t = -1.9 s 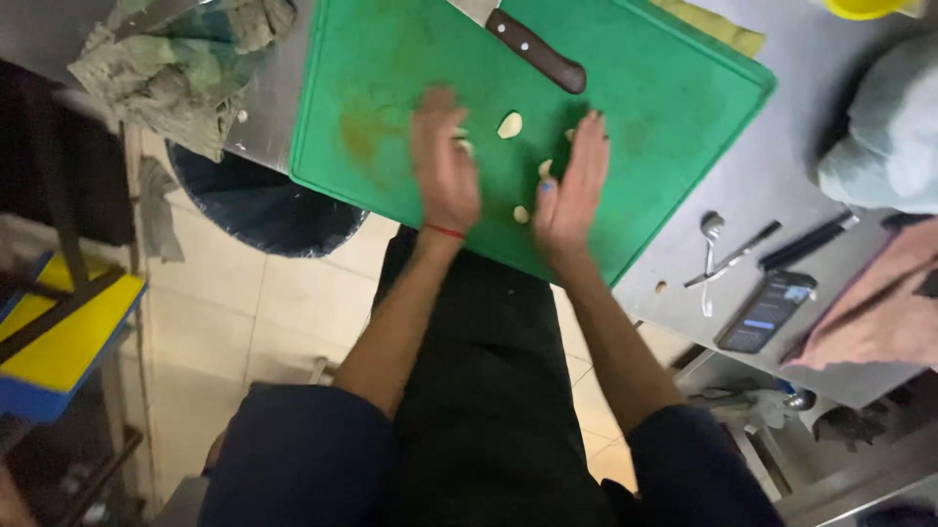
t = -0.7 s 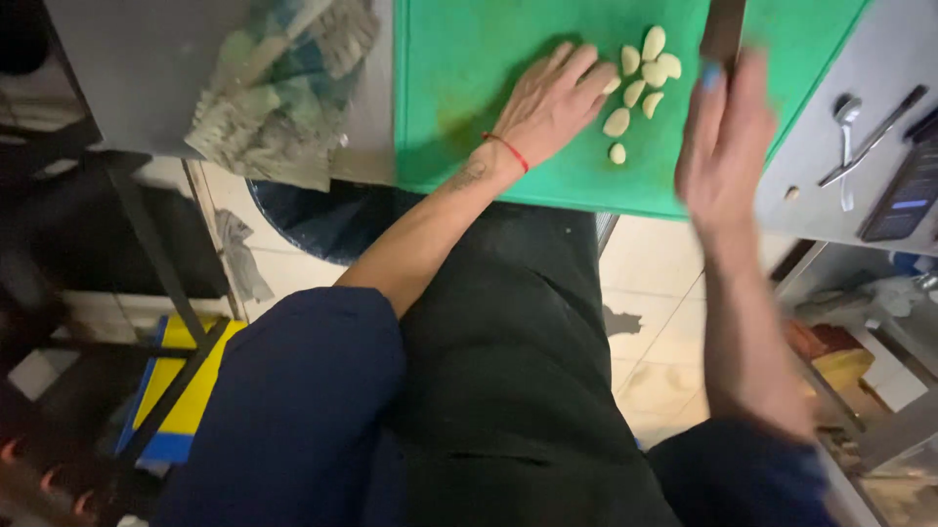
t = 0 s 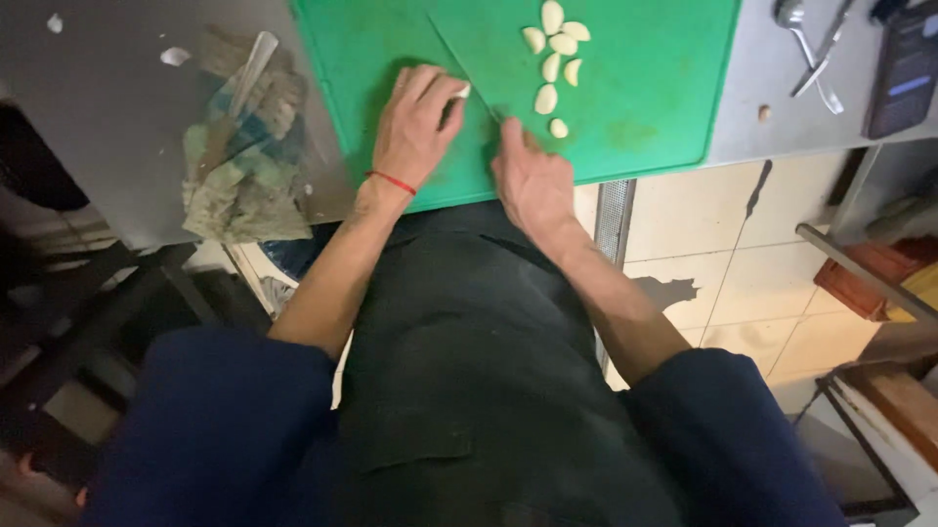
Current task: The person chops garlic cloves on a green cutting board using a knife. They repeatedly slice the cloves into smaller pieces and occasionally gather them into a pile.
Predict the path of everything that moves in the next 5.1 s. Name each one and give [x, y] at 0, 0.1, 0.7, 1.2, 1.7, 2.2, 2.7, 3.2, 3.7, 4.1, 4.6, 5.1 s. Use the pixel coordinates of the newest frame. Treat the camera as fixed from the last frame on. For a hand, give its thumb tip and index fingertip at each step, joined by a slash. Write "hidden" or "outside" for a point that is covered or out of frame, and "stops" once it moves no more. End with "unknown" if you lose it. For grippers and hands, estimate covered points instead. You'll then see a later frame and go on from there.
kitchen knife with dark handle: [481, 97] [478, 102] [487, 114] [482, 105] [485, 122] [488, 125] [479, 117] [480, 113] [474, 114] [470, 106] [478, 124] [469, 110]
left hand: [460, 99]/[462, 90] [459, 99]/[457, 97] [455, 95]/[453, 106] [458, 95]/[457, 100] [455, 100]/[452, 105] stops
right hand: [500, 155]/[511, 139] [499, 150]/[509, 139] [506, 158]/[514, 156] [507, 156]/[508, 147] [504, 170]/[510, 166] [504, 174]/[512, 164] [495, 164]/[504, 160] [495, 166]/[506, 144] [491, 159]/[502, 155] [487, 154]/[496, 145] [498, 174]/[508, 167] [487, 156]/[497, 148]

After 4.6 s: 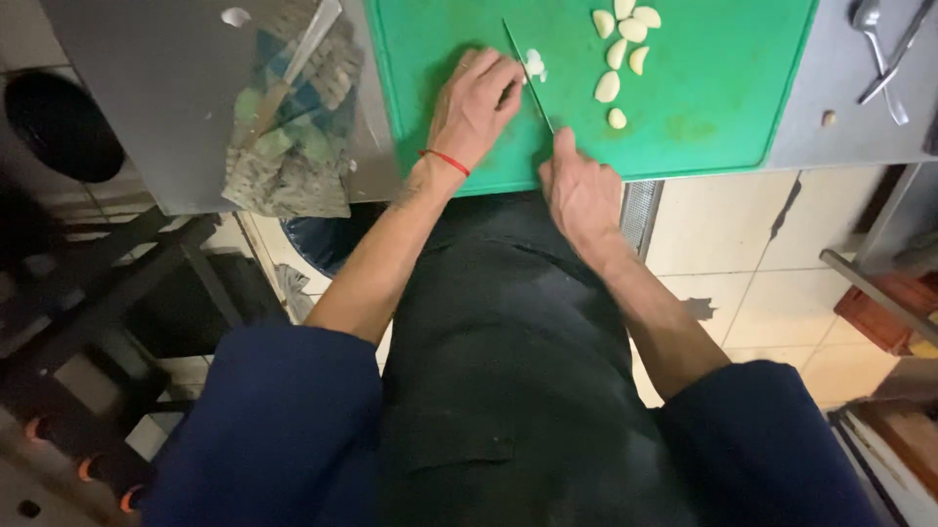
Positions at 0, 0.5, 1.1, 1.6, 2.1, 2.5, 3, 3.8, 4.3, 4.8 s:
right hand: [552, 162]/[564, 155] [543, 143]/[555, 135] [540, 148]/[553, 144] [547, 162]/[561, 155] [541, 151]/[553, 146] [544, 161]/[558, 152] [542, 160]/[554, 155] [543, 163]/[554, 153] [539, 160]/[551, 157] [538, 165]/[551, 159]

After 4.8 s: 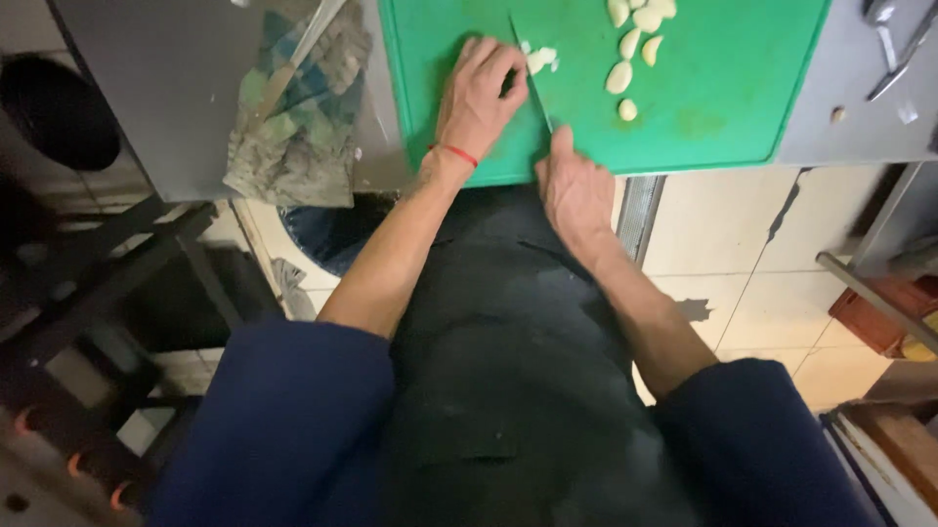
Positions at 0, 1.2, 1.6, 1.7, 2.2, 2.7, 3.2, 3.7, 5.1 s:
kitchen knife with dark handle: [542, 107] [591, 109] [609, 143] [589, 142] [538, 137] [534, 134] [532, 125] [541, 143] [553, 107]
peeled garlic clove: [536, 62] [534, 63] [522, 105] [517, 102] [520, 96] [521, 93] [523, 92] [522, 92] [505, 96]
left hand: [519, 70]/[515, 75] [509, 80]/[536, 38] [507, 108]/[519, 92] [512, 118]/[512, 85] [506, 104]/[502, 107] [510, 102]/[503, 105] [511, 102]/[505, 101] [509, 101]/[504, 103] [506, 106]/[496, 96]
right hand: [547, 160]/[560, 154] [594, 158]/[600, 164] [617, 186]/[627, 192] [604, 183]/[609, 192] [552, 180]/[562, 178] [552, 178]/[561, 178] [545, 171]/[556, 165] [556, 186]/[566, 185] [568, 162]/[571, 140]

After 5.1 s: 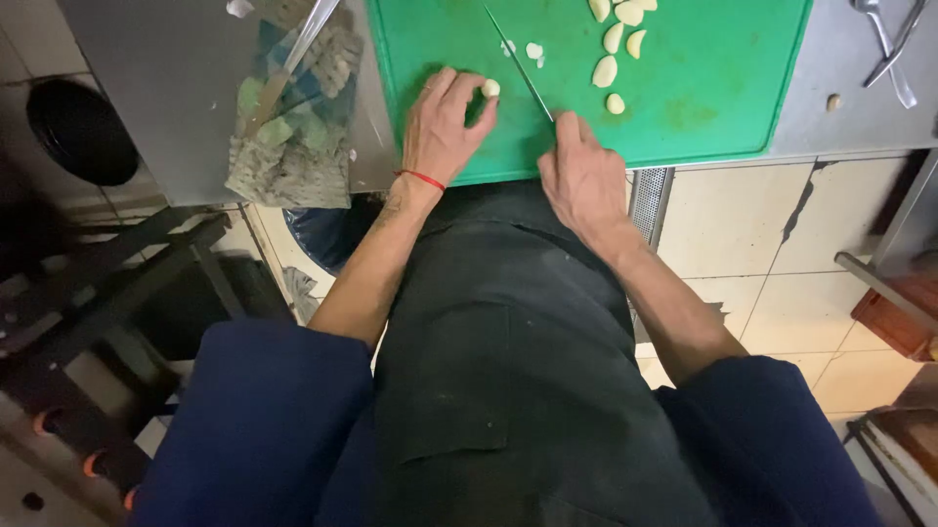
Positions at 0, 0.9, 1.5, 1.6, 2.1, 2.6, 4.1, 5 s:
kitchen knife with dark handle: [538, 97] [504, 89] [501, 91] [496, 84] [501, 91] [499, 87] [516, 106] [539, 124]
peeled garlic clove: [490, 88] [471, 69] [477, 70] stops
left hand: [492, 98]/[481, 88] [473, 72]/[471, 69] [468, 72]/[466, 81] stops
right hand: [555, 151]/[557, 130] [528, 126]/[538, 121] [530, 130]/[533, 129] [519, 121]/[527, 122] [525, 129]/[531, 124] [525, 129]/[532, 125] [537, 148]/[553, 140] [565, 161]/[578, 161]

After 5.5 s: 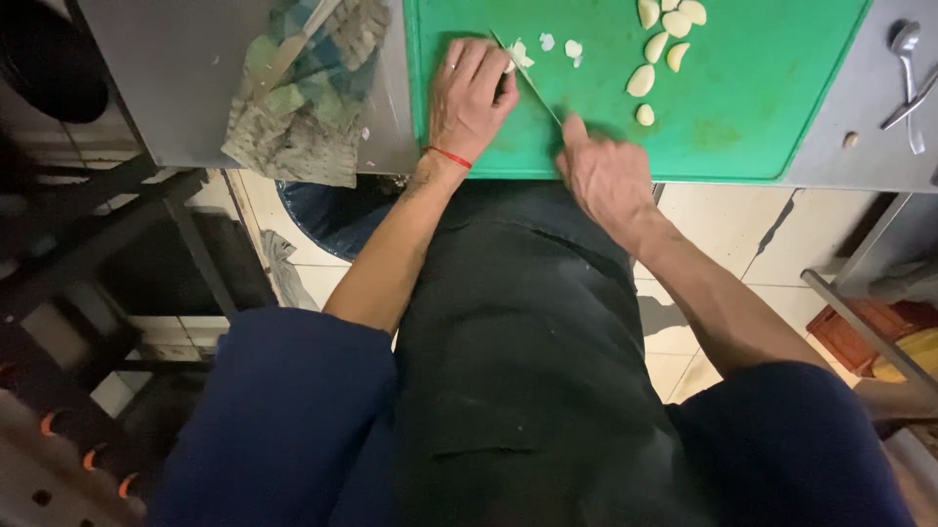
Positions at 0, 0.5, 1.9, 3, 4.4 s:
kitchen knife with dark handle: [547, 105] [546, 109] [564, 126] [567, 129] [569, 133]
right hand: [562, 157]/[574, 127] [567, 153]/[579, 152] [590, 165]/[601, 167] [590, 171]/[604, 171] [588, 173]/[603, 172]

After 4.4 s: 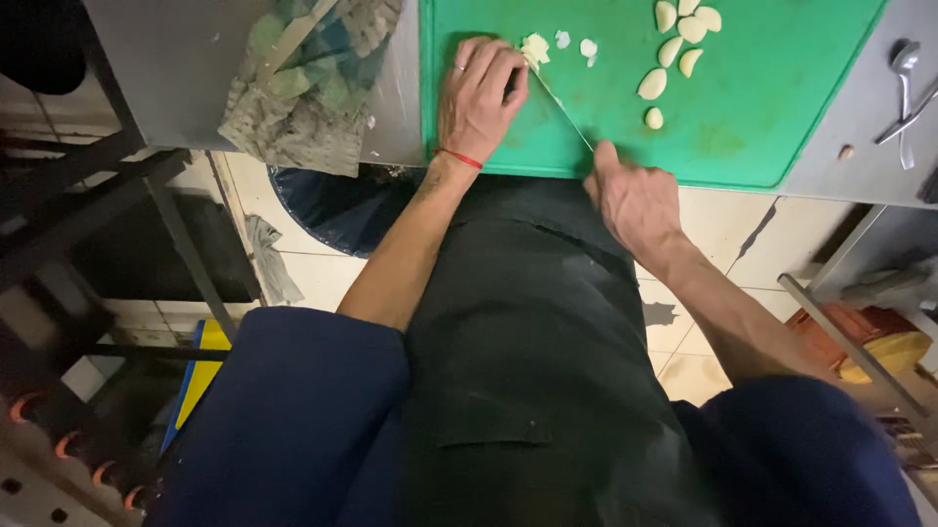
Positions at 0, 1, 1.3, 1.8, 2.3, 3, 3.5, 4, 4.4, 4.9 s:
kitchen knife with dark handle: [577, 130] [551, 100] [576, 138] [567, 118] [562, 113] [574, 141] [592, 148] [604, 133] [615, 134] [641, 190]
peeled garlic clove: [533, 51] [530, 46] [534, 48] [536, 47] [535, 46] [537, 44] [545, 42] [544, 39] [545, 51] [554, 50]
left hand: [520, 61]/[520, 67] [515, 58]/[516, 63] [521, 61]/[520, 64] [518, 60]/[515, 59] [516, 57]/[515, 54] [507, 65]/[544, 34] [524, 64]/[527, 50] [503, 51]/[522, 27] [522, 94]/[562, 67] [536, 44]/[537, 46]
right hand: [594, 172]/[610, 171] [569, 147]/[581, 135] [591, 184]/[608, 180] [585, 164]/[599, 162] [584, 156]/[593, 158] [585, 185]/[604, 184] [602, 192]/[621, 196] [621, 185]/[633, 184] [643, 167]/[651, 162] [643, 238]/[666, 235]

